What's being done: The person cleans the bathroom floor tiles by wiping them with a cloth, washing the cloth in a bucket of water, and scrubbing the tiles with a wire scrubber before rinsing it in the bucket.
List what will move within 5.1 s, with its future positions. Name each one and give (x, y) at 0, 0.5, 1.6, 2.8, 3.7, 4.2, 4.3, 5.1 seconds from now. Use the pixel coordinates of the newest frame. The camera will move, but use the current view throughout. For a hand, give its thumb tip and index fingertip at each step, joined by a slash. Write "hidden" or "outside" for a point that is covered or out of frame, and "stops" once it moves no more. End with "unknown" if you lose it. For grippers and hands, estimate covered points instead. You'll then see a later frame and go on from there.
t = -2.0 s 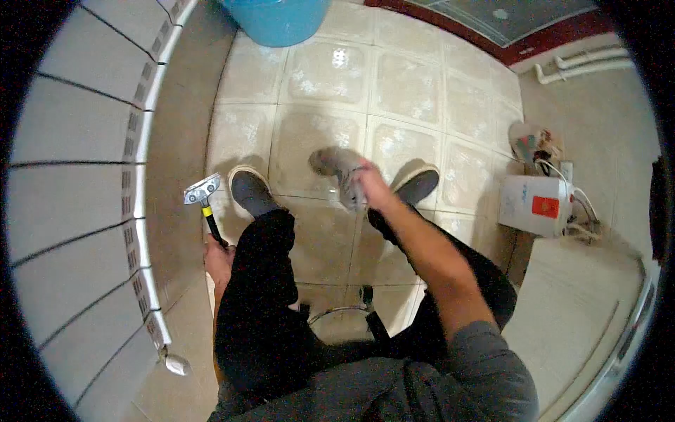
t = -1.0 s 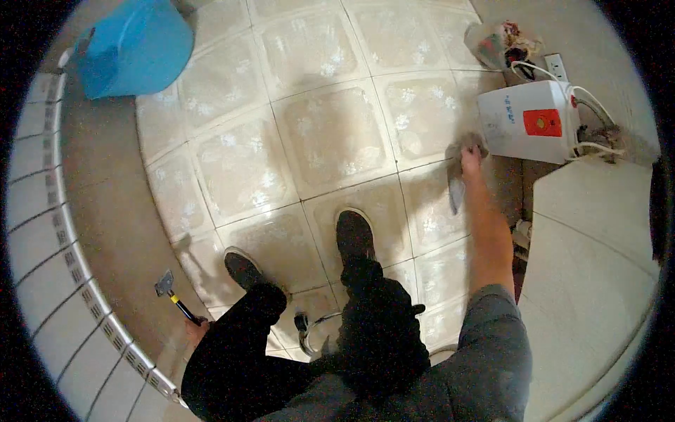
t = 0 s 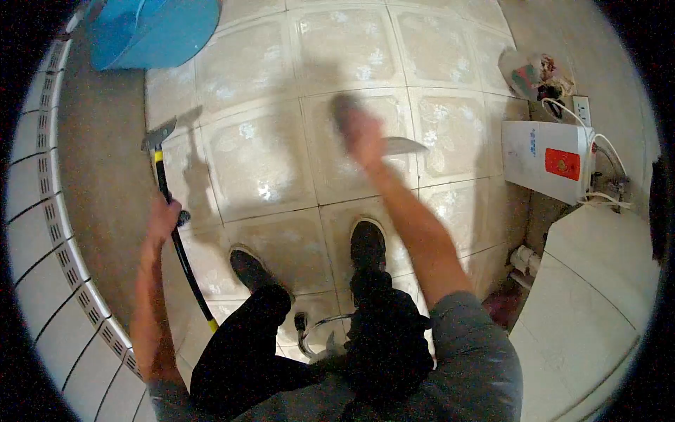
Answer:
gray cloth: (350, 118) (362, 173) (302, 190) (433, 198) (422, 258) (461, 304) (453, 306) (478, 246)
long scraper with black and yellow handle: (177, 241) (219, 99) (195, 147) stops
dark wire scrubber: (182, 217) hidden (180, 115) stops
left hand: (173, 208)/(167, 199) (218, 110)/(214, 96) (244, 265)/(243, 245) (245, 336)/(242, 330) (246, 358)/(242, 353) (243, 367)/(240, 361) (243, 368)/(240, 362) (246, 347)/(244, 341)
right hand: (356, 135)/(356, 116) (378, 181)/(382, 162) (325, 193)/(322, 179) (427, 216)/(437, 203) (426, 268)/(434, 254) (453, 308)/(451, 303) (452, 313)/(448, 308) (462, 250)/(475, 246)

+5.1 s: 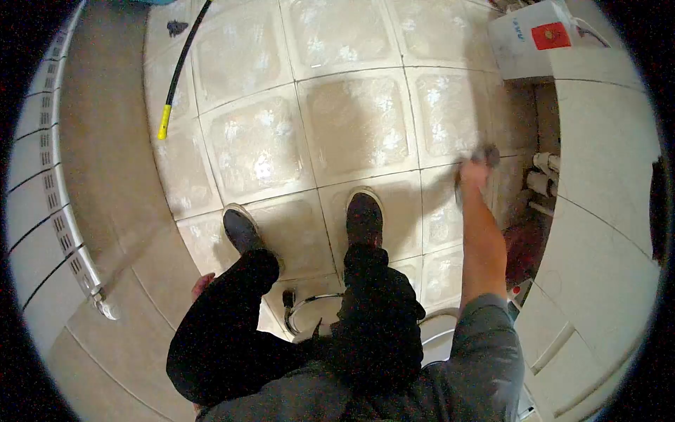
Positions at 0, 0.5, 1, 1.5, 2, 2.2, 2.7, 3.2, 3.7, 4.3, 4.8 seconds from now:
gray cloth: (482, 159) (331, 123) (270, 87) (300, 43) (242, 115) (241, 53) (176, 181) (172, 137) (158, 107) (157, 147) (178, 225)
long scraper with black and yellow handle: (185, 49) (185, 49) (185, 49) (185, 49) (185, 49) (185, 49) (185, 49) (187, 84) (203, 98) stops
left hand: (209, 276)/(209, 271) (224, 247)/(227, 240) (237, 231)/(240, 228) (222, 237)/(225, 235) (223, 240)/(225, 236) (216, 239)/(220, 237) (213, 241)/(217, 238) (215, 244)/(218, 242) (218, 247)/(222, 244) (221, 250)/(224, 247) (207, 242)/(209, 241)
right hand: (465, 164)/(479, 161) (347, 122)/(347, 100) (281, 108)/(275, 92) (296, 56)/(296, 41) (244, 111)/(241, 103) (241, 64)/(237, 50) (187, 179)/(178, 171) (170, 166)/(169, 163) (163, 122)/(156, 111) (162, 141)/(154, 133) (186, 229)/(176, 223)

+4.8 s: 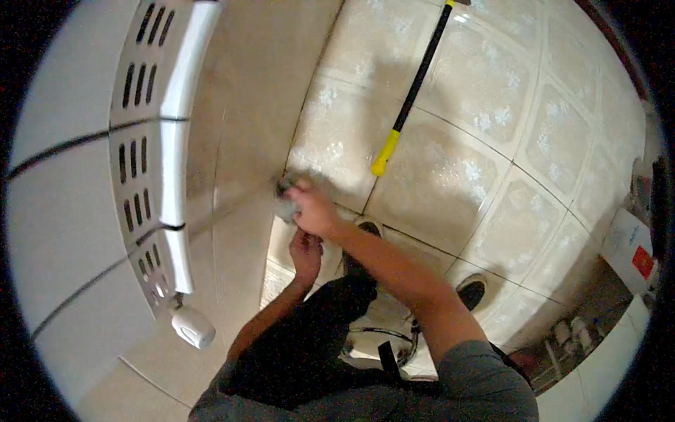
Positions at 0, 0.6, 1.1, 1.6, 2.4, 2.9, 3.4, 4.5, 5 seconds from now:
gray cloth: (292, 194) (302, 192) (445, 186) (448, 103) (398, 173) (506, 181) (479, 154) (484, 409) outside
long scraper with black and yellow handle: (417, 84) (417, 84) (419, 81) (392, 65) stops
left hand: (315, 233)/(318, 232) (308, 222)/(305, 212) (371, 197)/(378, 183) (325, 208)/(327, 198) (321, 240)/(323, 230) (312, 256)/(313, 247) (282, 260)/(285, 252) (288, 370)/(293, 358) (245, 321)/(247, 312)
right hand: (300, 205)/(291, 191) (312, 201)/(310, 191) (470, 170)/(451, 161) (452, 107)/(457, 89) (413, 189)/(407, 175) (498, 197)/(509, 182) (469, 154)/(482, 143) outside/(499, 410) outside

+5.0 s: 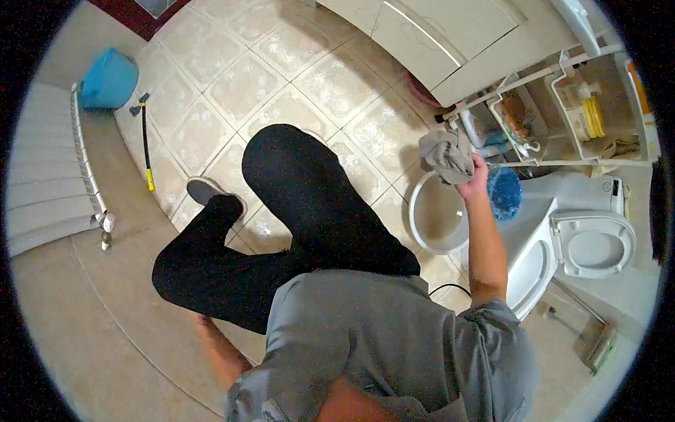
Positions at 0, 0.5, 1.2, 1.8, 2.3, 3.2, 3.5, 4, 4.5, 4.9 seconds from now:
gray cloth: (447, 155) (384, 133) (224, 117) (234, 99) (194, 204) (179, 164) (190, 220) (218, 127) (210, 199) (316, 124)
left hand: (191, 284)/(190, 279) (196, 271)/(195, 267) (227, 245)/(229, 242) (228, 249)/(229, 246) (227, 241)/(228, 238) (229, 248)/(231, 246) (228, 246)/(230, 243) (236, 253)/(237, 249) (240, 254)/(241, 249) (232, 286)/(233, 282)
right hand: (469, 150)/(454, 142) (394, 120)/(383, 118) (223, 128)/(221, 118) (225, 97)/(226, 92) (193, 194)/(186, 191) (175, 164)/(172, 161) (195, 221)/(189, 223) (218, 131)/(212, 123) (208, 179)/(205, 183) (319, 104)/(308, 105)

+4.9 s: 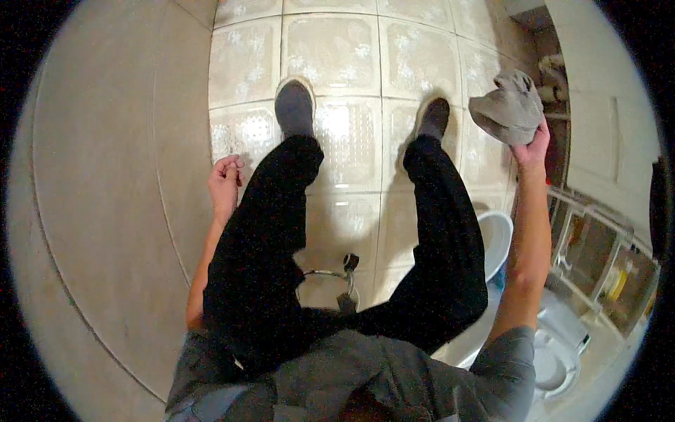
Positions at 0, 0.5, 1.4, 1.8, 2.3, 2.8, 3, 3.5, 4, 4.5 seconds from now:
gray cloth: (507, 109) (537, 222) (473, 199) (366, 190) (399, 215) (384, 183) (446, 184) (396, 163) (366, 108) (440, 180)
left hand: (232, 158)/(237, 155) (202, 213)/(205, 202) (237, 225)/(241, 217) (254, 214)/(258, 210) (246, 211)/(248, 206) (241, 218)/(243, 213) (247, 225)/(250, 220) (261, 216)/(264, 213) (268, 214)/(270, 211) (261, 217)/(262, 210)
right hand: (533, 104)/(518, 89) (568, 236)/(562, 216) (481, 200)/(489, 188) (356, 205)/(371, 192) (386, 226)/(402, 213) (403, 189)/(410, 177) (448, 181)/(461, 178) (410, 167)/(415, 152) (362, 117)/(367, 109) (438, 181)/(443, 172)

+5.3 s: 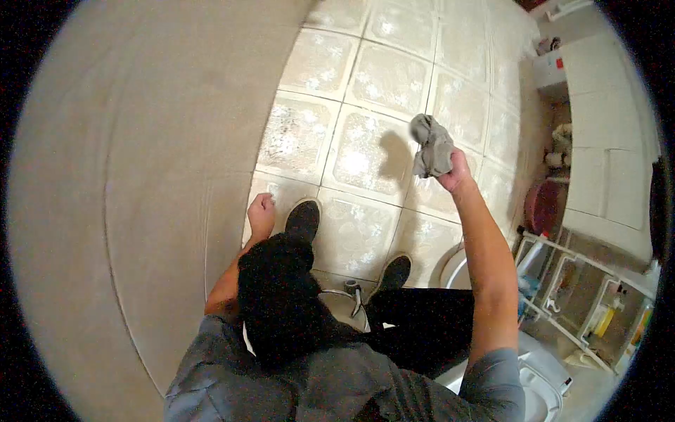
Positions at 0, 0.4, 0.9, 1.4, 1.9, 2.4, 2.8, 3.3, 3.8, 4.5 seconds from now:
gray cloth: (432, 147) (466, 159) (480, 152) (446, 123) (398, 81) (348, 55) (417, 58) (308, 85) (296, 75) (324, 88)
left hand: (268, 198)/(269, 194) (253, 276)/(253, 271) (220, 314)/(211, 298) (181, 310)/(146, 299) (183, 315)/(149, 307) (185, 293)/(151, 283) (182, 312)/(150, 302) (181, 314)/(153, 304) (191, 318)/(157, 313) (183, 313)/(154, 304)
right hand: (441, 140)/(429, 135) (479, 156)/(462, 147) (487, 142)/(480, 138) (436, 127)/(451, 125) (404, 85)/(410, 76) (352, 65)/(351, 52) (413, 57)/(417, 51) (315, 80)/(312, 69) (302, 81)/(294, 70) (334, 90)/(330, 77)

